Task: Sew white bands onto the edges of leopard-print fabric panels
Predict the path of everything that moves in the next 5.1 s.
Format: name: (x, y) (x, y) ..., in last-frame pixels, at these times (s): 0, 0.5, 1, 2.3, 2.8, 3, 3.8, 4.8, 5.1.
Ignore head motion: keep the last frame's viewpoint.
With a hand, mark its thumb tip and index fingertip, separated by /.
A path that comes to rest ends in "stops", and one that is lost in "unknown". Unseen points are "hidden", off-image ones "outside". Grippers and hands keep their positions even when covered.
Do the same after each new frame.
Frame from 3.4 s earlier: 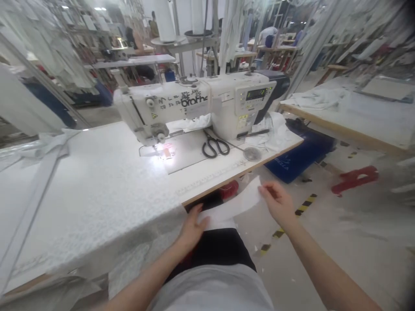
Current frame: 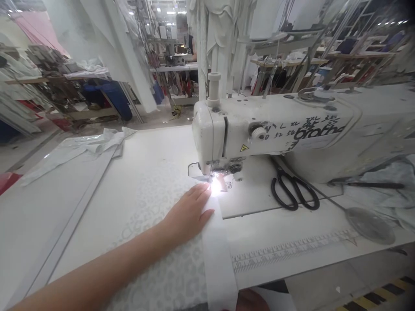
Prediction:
leopard-print fabric panel: (162, 251) (153, 262) (163, 250) (140, 260) (154, 250) (154, 240) (154, 249) (159, 263) (159, 261)
white fabric band: (217, 246) (214, 246) (217, 243) (213, 254) (214, 239) (214, 228) (219, 257) (225, 266) (225, 264)
left hand: (212, 212)/(215, 197) (209, 210)/(212, 193) (176, 219)/(172, 198) (212, 280)/(222, 252) (209, 219)/(214, 200) (206, 200)/(209, 185) outside outside outside

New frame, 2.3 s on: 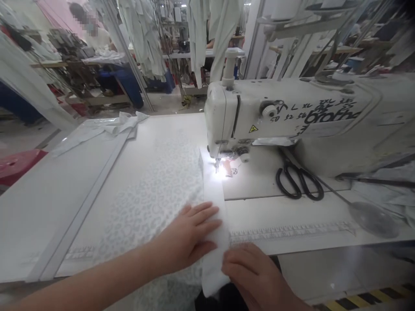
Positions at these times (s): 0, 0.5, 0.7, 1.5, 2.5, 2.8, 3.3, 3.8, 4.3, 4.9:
leopard-print fabric panel: (152, 220) (163, 215) (163, 208) (163, 212) (167, 222) (167, 221) (166, 229) (161, 210) (161, 186) (163, 162)
white fabric band: (214, 225) (216, 213) (217, 206) (220, 228) (225, 235) (225, 234) (224, 233) (218, 222) (214, 185) (204, 154)
left hand: (212, 246)/(223, 225) (213, 197)/(218, 181) (211, 181)/(215, 168) (217, 305)/(231, 297) outside outside outside (211, 223)/(215, 201) (210, 228)/(224, 214) (210, 199)/(219, 190)
right hand: (233, 270)/(222, 278) (227, 202)/(219, 210) (224, 186)/(217, 191) (235, 299)/(235, 305) outside outside outside (238, 289)/(227, 295) (227, 229)/(220, 232) (224, 188)/(219, 191)

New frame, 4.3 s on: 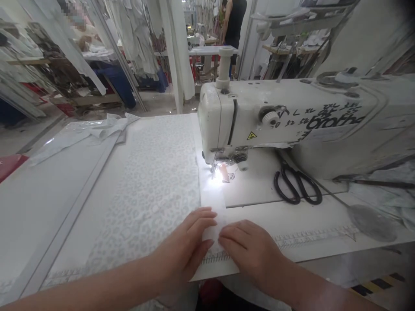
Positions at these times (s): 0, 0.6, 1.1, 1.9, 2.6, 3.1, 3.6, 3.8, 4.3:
leopard-print fabric panel: (152, 199) (155, 170) (152, 155) hidden (147, 240) (156, 247) (154, 244) (153, 243) (147, 236)
white fabric band: (211, 194) (199, 160) (197, 144) hidden (145, 184) (148, 187) (143, 180) (143, 174) (139, 171)
left hand: (207, 244)/(221, 228) (207, 209)/(216, 198) (204, 188)/(212, 178) unknown
right hand: (226, 243)/(218, 246) (221, 197)/(216, 200) (220, 188)/(213, 182) (234, 186)/(229, 177) (228, 203)/(222, 190) (227, 202)/(219, 188) (224, 206)/(216, 188) (222, 200)/(215, 181) (239, 186)/(234, 179)

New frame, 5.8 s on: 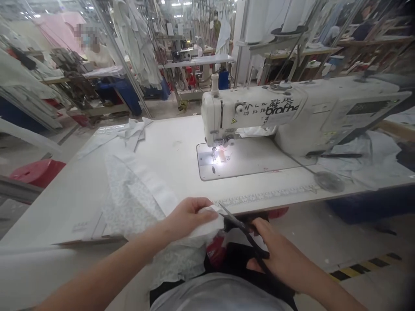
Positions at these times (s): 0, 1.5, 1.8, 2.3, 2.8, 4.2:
leopard-print fabric panel: (139, 212) (138, 213) (137, 212) (143, 209) (141, 208) (144, 219)
white fabric band: (162, 192) (161, 196) (160, 193) (165, 198) (156, 182) (167, 198)
black scissors: (246, 233) (234, 247) (235, 248) (240, 254) (261, 169) (272, 166)
left hand: (220, 214)/(216, 219) (200, 209)/(197, 214) (202, 209)/(198, 215) (209, 217)/(208, 223) (203, 181)/(202, 182) (211, 215)/(213, 209)
right hand: (255, 257)/(250, 237) (232, 260)/(244, 256) (232, 260)/(243, 257) (237, 265)/(247, 268) (257, 180)/(259, 173) (219, 226)/(219, 236)

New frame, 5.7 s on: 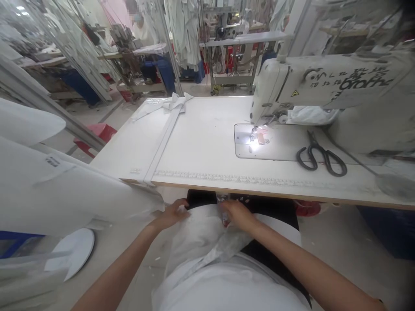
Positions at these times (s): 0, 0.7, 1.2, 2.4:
leopard-print fabric panel: (201, 238) (194, 221) (201, 156) (227, 155)
white fabric band: (279, 230) (279, 230) (279, 230) (252, 221)
left hand: (187, 212)/(188, 208) (186, 210)/(181, 215) (223, 134)/(224, 120) (260, 179)/(284, 194)
right hand: (224, 205)/(224, 214) (212, 199)/(212, 205) (226, 205)/(222, 213) (269, 212)/(271, 221)

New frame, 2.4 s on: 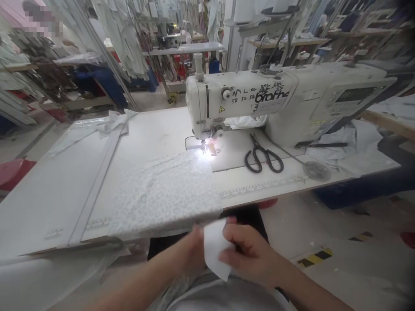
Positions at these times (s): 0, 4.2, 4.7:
leopard-print fabric panel: (165, 194) (162, 176) (174, 182)
white fabric band: (217, 248) (208, 200) (205, 198)
left hand: (202, 218)/(234, 218) (202, 173)/(203, 163) (176, 179)/(172, 167)

